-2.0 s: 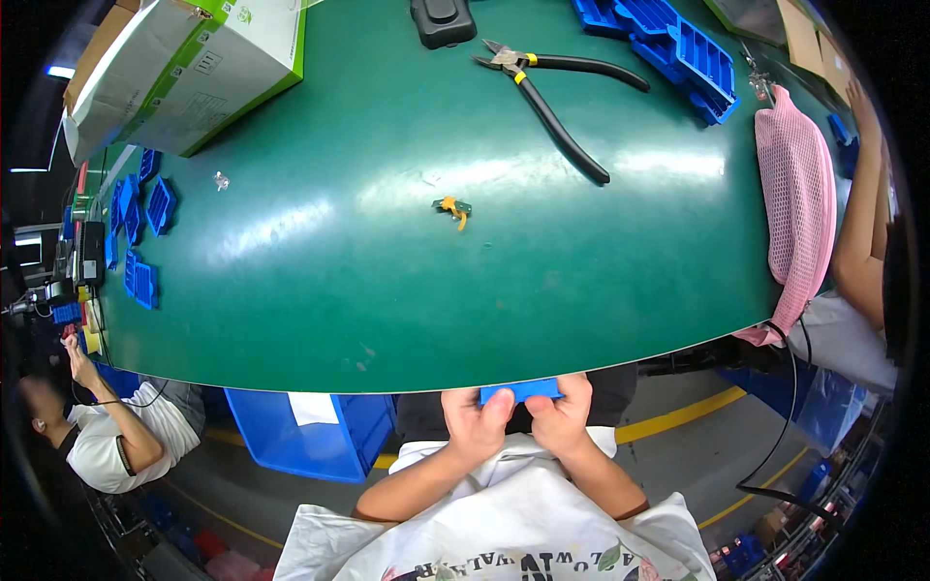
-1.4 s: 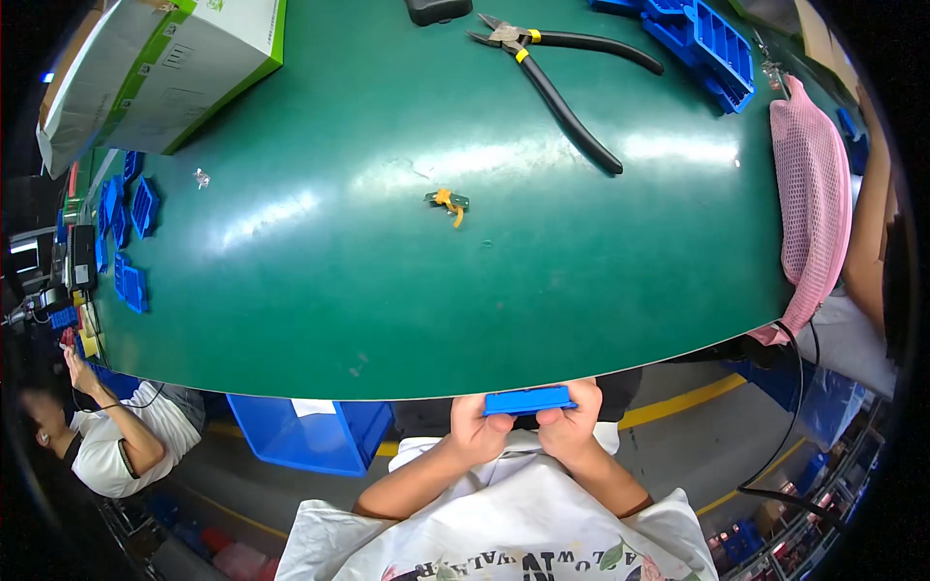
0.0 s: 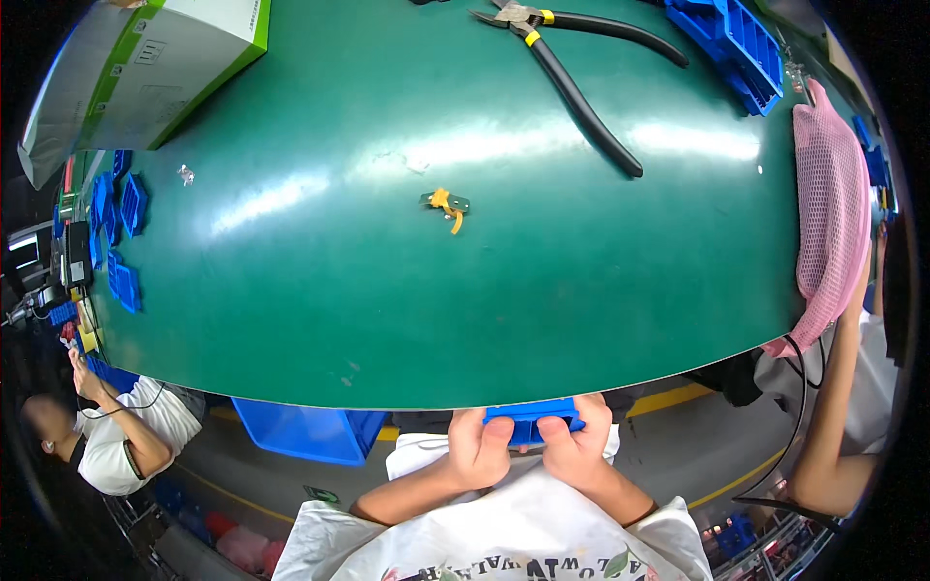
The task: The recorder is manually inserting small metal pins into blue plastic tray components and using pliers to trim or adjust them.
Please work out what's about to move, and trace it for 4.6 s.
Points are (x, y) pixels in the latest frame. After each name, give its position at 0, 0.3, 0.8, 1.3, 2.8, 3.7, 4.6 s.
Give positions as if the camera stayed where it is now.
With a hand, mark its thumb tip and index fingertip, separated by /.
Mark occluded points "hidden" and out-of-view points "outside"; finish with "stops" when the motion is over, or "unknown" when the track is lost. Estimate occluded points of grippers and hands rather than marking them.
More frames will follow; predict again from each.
blue plastic battery tray with contacts: (532, 420) (534, 429) (511, 409) (469, 340) (455, 138) (471, 149) (472, 147)
left hand: (504, 427)/(521, 386) (509, 433)/(527, 401) (498, 395)/(505, 382) (484, 362)/(440, 270) (472, 149)/(435, 80) (496, 173)/(453, 73) (491, 175)/(466, 51)
right hand: (542, 425)/(532, 400) (538, 422)/(531, 411) (527, 396)/(514, 397) (790, 106)/(780, 87) outside (555, 147)/(545, 60) (548, 153)/(534, 85)

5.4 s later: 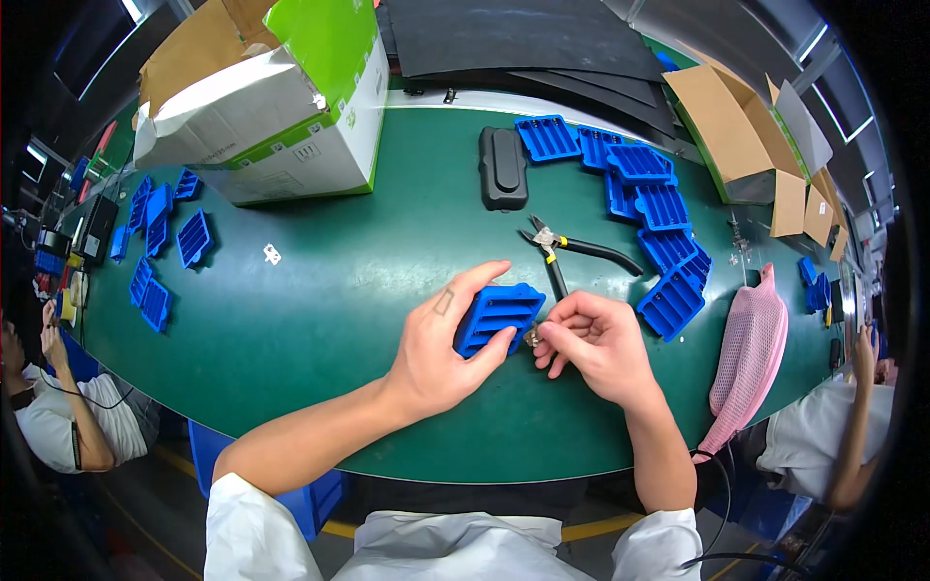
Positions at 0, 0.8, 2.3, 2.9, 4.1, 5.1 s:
blue plastic battery tray with contacts: (498, 320) (503, 330) (486, 337) (480, 338) (455, 309) (464, 291)
left hand: (509, 335)/(502, 269) (511, 342)/(519, 307) (510, 342)/(493, 298) (495, 346)/(488, 312) (482, 277)/(473, 264) (486, 285)/(477, 248)
right hand: (543, 325)/(546, 330) (537, 328)/(546, 335) (515, 338)/(509, 304) (509, 357)/(518, 306) (718, 243)/(723, 238) (508, 320)/(518, 296)

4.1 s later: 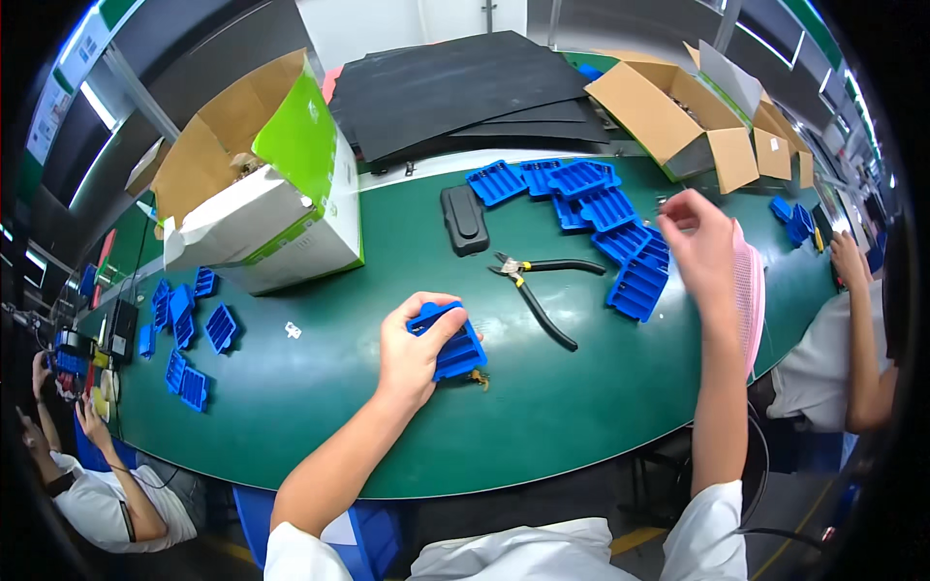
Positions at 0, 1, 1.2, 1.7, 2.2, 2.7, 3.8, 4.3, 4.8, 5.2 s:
blue plastic battery tray with contacts: (449, 343) (455, 327) (457, 330) (458, 329) (461, 330) (458, 329) (464, 331) (464, 331) (461, 329) (469, 329)
left hand: (464, 312)/(456, 303) (471, 318)/(458, 290) (473, 318)/(462, 293) (468, 314)/(460, 292) (470, 317)/(463, 296) (469, 315)/(462, 293) (472, 321)/(464, 298) (470, 319)/(462, 295) (472, 315)/(461, 288) (492, 343)/(471, 316)
right hand: (669, 219)/(672, 213) (496, 342)/(497, 319) (497, 345)/(497, 326) (498, 346)/(495, 331) (501, 342)/(496, 329) (503, 342)/(492, 329) (502, 331)/(508, 333) (502, 330)/(510, 332) (498, 328)/(486, 315) (500, 336)/(495, 305)

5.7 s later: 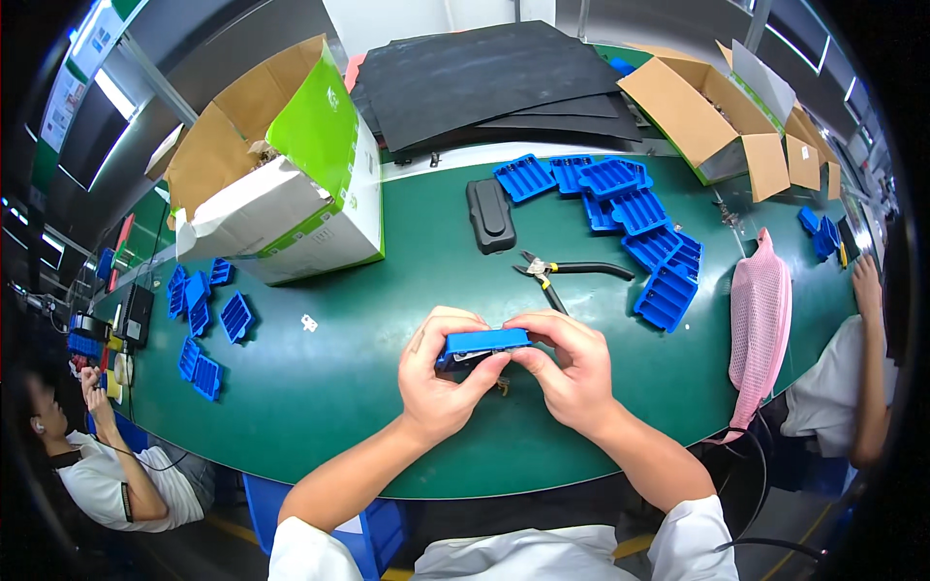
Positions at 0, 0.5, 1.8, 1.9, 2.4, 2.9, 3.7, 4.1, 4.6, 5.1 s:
blue plastic battery tray with contacts: (484, 346) (483, 357) (510, 368) (513, 361) (501, 346) (494, 359) (458, 303) (467, 309) stops
black and yellow pliers: (561, 280) (561, 280) (561, 280) (561, 280) (561, 280) (561, 280) (580, 268) (559, 333) (550, 332) (551, 329)
left hand: (501, 353)/(479, 334) (508, 350)/(483, 335) (484, 342)/(480, 336) (488, 334)/(482, 324) (509, 353)/(493, 332) (505, 352)/(486, 344) (461, 301)/(448, 270) (467, 285)/(448, 287) (449, 274)/(451, 284) (450, 275)/(450, 280)
right hand: (514, 352)/(511, 328) (513, 347)/(511, 333) (517, 330)/(509, 341) (520, 325)/(510, 333) (506, 355)/(505, 322) (500, 368)/(501, 341) (582, 285)/(590, 258) (548, 340)/(564, 334) (538, 340)/(558, 339) (539, 339)/(558, 338)

